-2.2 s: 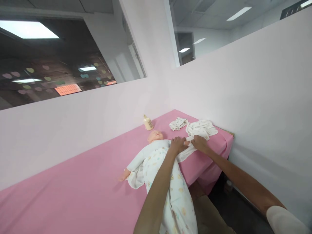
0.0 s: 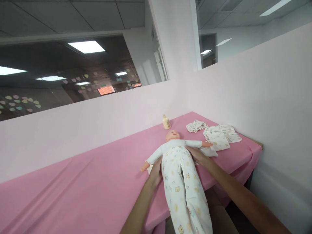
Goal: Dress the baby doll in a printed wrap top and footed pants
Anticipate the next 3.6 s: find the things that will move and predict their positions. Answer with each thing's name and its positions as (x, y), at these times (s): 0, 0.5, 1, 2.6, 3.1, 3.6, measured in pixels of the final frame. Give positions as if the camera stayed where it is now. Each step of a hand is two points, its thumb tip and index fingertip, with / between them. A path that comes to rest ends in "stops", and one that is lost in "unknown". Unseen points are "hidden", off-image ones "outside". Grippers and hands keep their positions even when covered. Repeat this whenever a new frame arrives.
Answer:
baby doll with white body: (175, 150) (176, 149) (178, 147) hidden (180, 145) (180, 146)
baby top with yellow prints: (153, 168) (153, 168) hidden (145, 177) (142, 178) (128, 182)

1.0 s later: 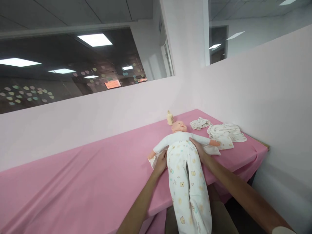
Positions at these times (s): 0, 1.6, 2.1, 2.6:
baby top with yellow prints: hidden (148, 169) (145, 169) (133, 173)

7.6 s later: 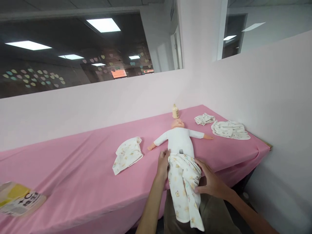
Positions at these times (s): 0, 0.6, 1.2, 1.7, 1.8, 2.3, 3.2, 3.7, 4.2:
printed footed pants: (185, 185) (186, 190) (188, 188) (191, 196) (194, 208) outside outside (206, 211) outside
right hand: (196, 191)/(195, 160) (192, 205)/(195, 167) (196, 185)/(194, 171) (197, 194)/(194, 179) (208, 210)/(197, 184) (224, 201)/(210, 197) (211, 171)/(203, 168) (208, 150)/(205, 150) (205, 172)/(195, 161)

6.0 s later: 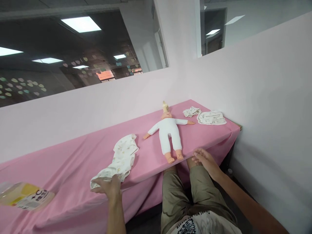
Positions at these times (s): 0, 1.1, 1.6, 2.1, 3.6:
white printed wrap top: (211, 118) (183, 127) (195, 174) (201, 156) (168, 177)
right hand: (194, 152)/(194, 152) (188, 118)/(187, 119) (192, 127)/(194, 132) (208, 115)/(210, 124) (193, 147)/(195, 151)

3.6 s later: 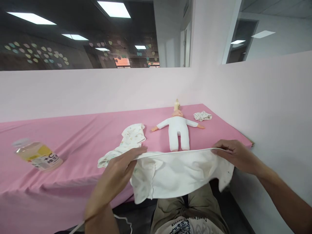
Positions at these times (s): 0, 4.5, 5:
white printed wrap top: (179, 172) (169, 131) (168, 132)
left hand: (139, 158)/(147, 150) (162, 124)/(161, 124) (162, 124)/(160, 124)

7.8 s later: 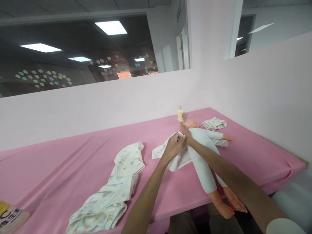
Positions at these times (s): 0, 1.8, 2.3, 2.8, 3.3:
baby doll with white body: (201, 140) (193, 145) (192, 143) (190, 143) (190, 144)
white printed wrap top: (176, 156) (179, 147) (175, 147) (175, 147) (178, 148)
left hand: (184, 135)/(182, 142) (215, 140)/(212, 134) (221, 138)/(217, 135) (226, 137)/(224, 133) (218, 134)/(213, 135)
right hand: (178, 132)/(177, 130) (239, 135)/(239, 135) unknown

